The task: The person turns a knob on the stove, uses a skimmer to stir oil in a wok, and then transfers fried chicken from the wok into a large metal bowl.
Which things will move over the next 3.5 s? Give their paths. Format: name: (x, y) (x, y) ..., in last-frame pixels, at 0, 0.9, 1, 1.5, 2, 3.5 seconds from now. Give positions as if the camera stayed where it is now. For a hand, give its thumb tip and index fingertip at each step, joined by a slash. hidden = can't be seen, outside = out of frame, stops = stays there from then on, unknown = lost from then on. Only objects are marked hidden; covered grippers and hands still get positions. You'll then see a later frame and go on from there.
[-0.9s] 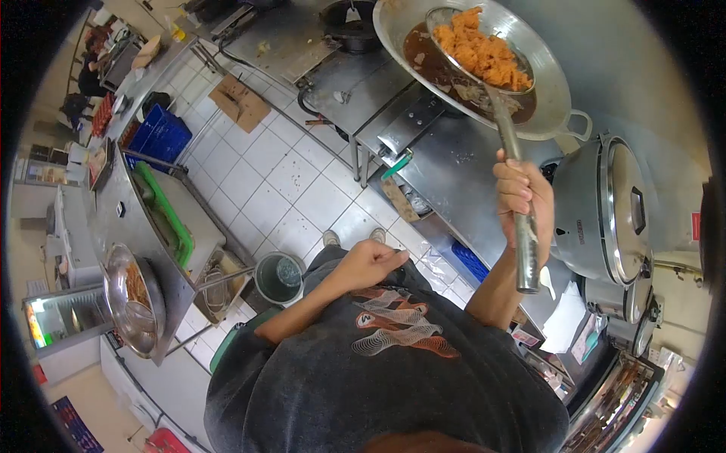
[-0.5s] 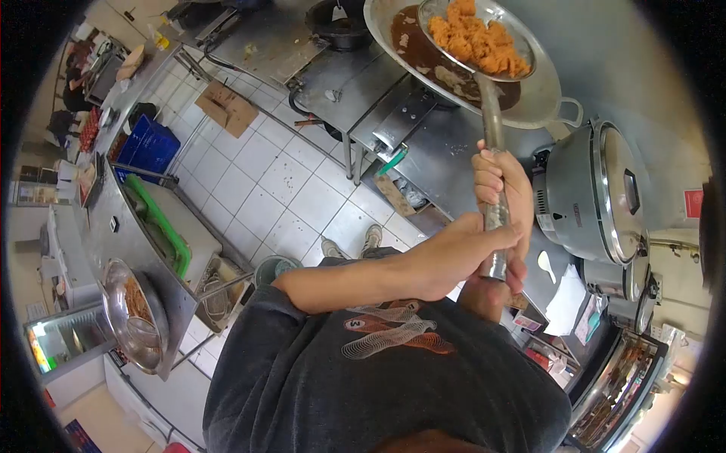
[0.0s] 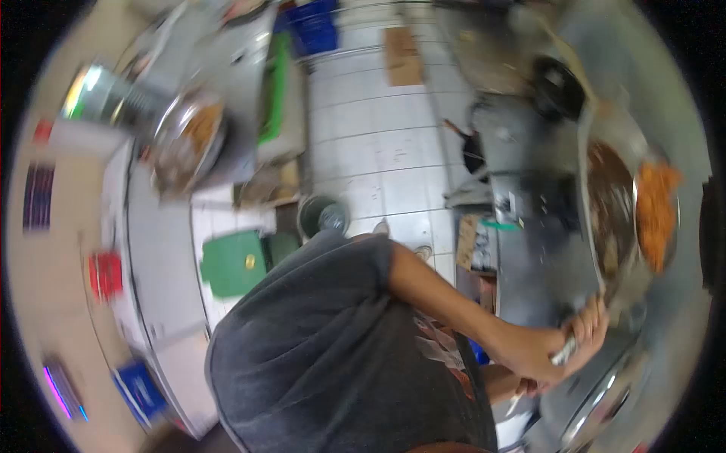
long-handled metal skimmer: (619, 290) (597, 249) (600, 235) (310, 37) (192, 94) (196, 103)
batch of fried chicken pieces: (656, 213) (595, 197) (587, 164) (173, 57) (162, 90) (175, 113)
left hand: (562, 370)/(542, 376) (552, 368)/(540, 372) (546, 374)/(535, 376) (384, 223)/(386, 222) (247, 107)/(250, 109) (243, 103)/(254, 95)
right hand: (599, 292)/(597, 277) (590, 288)/(584, 270) (590, 283)/(585, 264) (354, 113)/(349, 98) (214, 110)/(216, 109) (235, 109)/(231, 103)

